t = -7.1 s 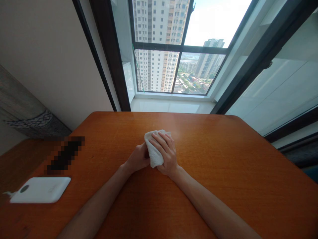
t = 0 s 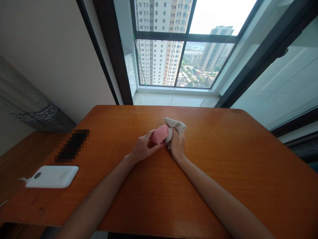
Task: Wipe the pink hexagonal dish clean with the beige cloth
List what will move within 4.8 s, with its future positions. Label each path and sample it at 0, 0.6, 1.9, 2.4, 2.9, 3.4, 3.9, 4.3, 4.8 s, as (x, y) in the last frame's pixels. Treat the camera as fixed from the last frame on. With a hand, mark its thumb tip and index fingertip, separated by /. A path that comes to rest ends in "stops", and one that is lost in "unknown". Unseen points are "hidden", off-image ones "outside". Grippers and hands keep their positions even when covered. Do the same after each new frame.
pink hexagonal dish: (160, 135) (159, 136) (160, 134) (151, 138) (155, 135) (153, 136) (150, 140) (153, 136) (156, 135)
beige cloth: (174, 128) (170, 129) (173, 129) (159, 134) (163, 132) (160, 134) (160, 136) (161, 132) (166, 129)
right hand: (175, 128)/(169, 122) (169, 134)/(165, 122) (173, 130)/(168, 121) (158, 141)/(156, 127) (162, 139)/(160, 125) (159, 142)/(157, 127) (157, 144)/(154, 129) (161, 139)/(159, 125) (166, 134)/(163, 123)

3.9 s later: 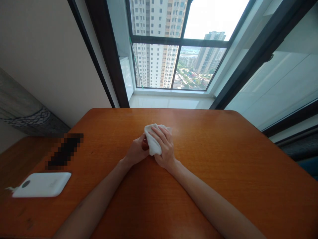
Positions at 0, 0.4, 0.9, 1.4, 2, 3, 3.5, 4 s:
pink hexagonal dish: (146, 143) (149, 139) (152, 137) (153, 137) (156, 137) stops
beige cloth: (155, 139) (156, 135) (161, 132) (163, 131) (175, 140) hidden hidden (197, 141)
right hand: (152, 148)/(149, 133) (156, 142)/(154, 128) (161, 137)/(158, 126) (163, 135)/(162, 124) (172, 148)/(167, 137) unknown

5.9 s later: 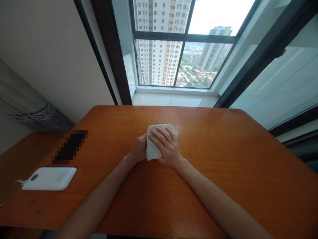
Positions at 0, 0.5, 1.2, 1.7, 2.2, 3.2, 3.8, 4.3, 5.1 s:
beige cloth: (158, 141) (169, 133) (162, 138) (172, 131) (173, 132) (173, 132) (165, 135) (162, 138) (171, 132)
left hand: (157, 145)/(155, 140) (162, 148)/(159, 134) (160, 152)/(157, 135) (160, 149)/(158, 133) stops
right hand: (154, 151)/(152, 134) (169, 136)/(165, 125) (157, 147)/(158, 130) (168, 135)/(164, 125) (171, 132)/(165, 125) (173, 131)/(165, 126) (166, 139)/(162, 127) (158, 147)/(156, 131) (168, 136)/(164, 125)

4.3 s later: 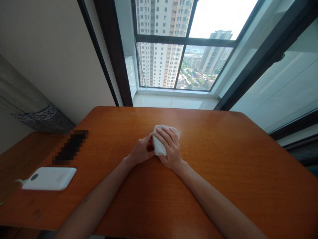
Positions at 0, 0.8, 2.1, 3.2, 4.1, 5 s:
pink hexagonal dish: (152, 142) (158, 139) stops
beige cloth: (161, 139) (171, 134) stops
right hand: (158, 149)/(156, 133) (168, 137)/(164, 127) (172, 131)/(166, 133) (172, 134)/(167, 130) (173, 133)/(166, 129) (172, 134)/(166, 127)

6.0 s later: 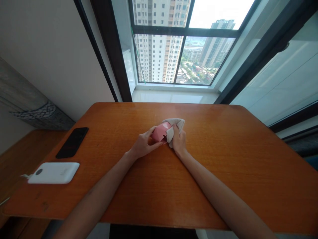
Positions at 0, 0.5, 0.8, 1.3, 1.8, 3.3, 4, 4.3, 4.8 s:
beige cloth: (174, 129) (168, 131) (174, 128) (170, 130) (162, 135) (167, 131) (171, 128) (172, 128) (174, 128)
left hand: (162, 143)/(158, 128) (164, 146)/(162, 130) (163, 144)/(161, 130) (161, 145)/(159, 131) (159, 145)/(157, 138) (160, 144)/(159, 129) stops
right hand: (174, 124)/(168, 131) (167, 134)/(164, 122) (174, 126)/(169, 125) (169, 132)/(166, 121) (154, 150)/(151, 130) (166, 133)/(162, 122) (170, 129)/(167, 120) (172, 127)/(168, 122) (174, 124)/(171, 132)

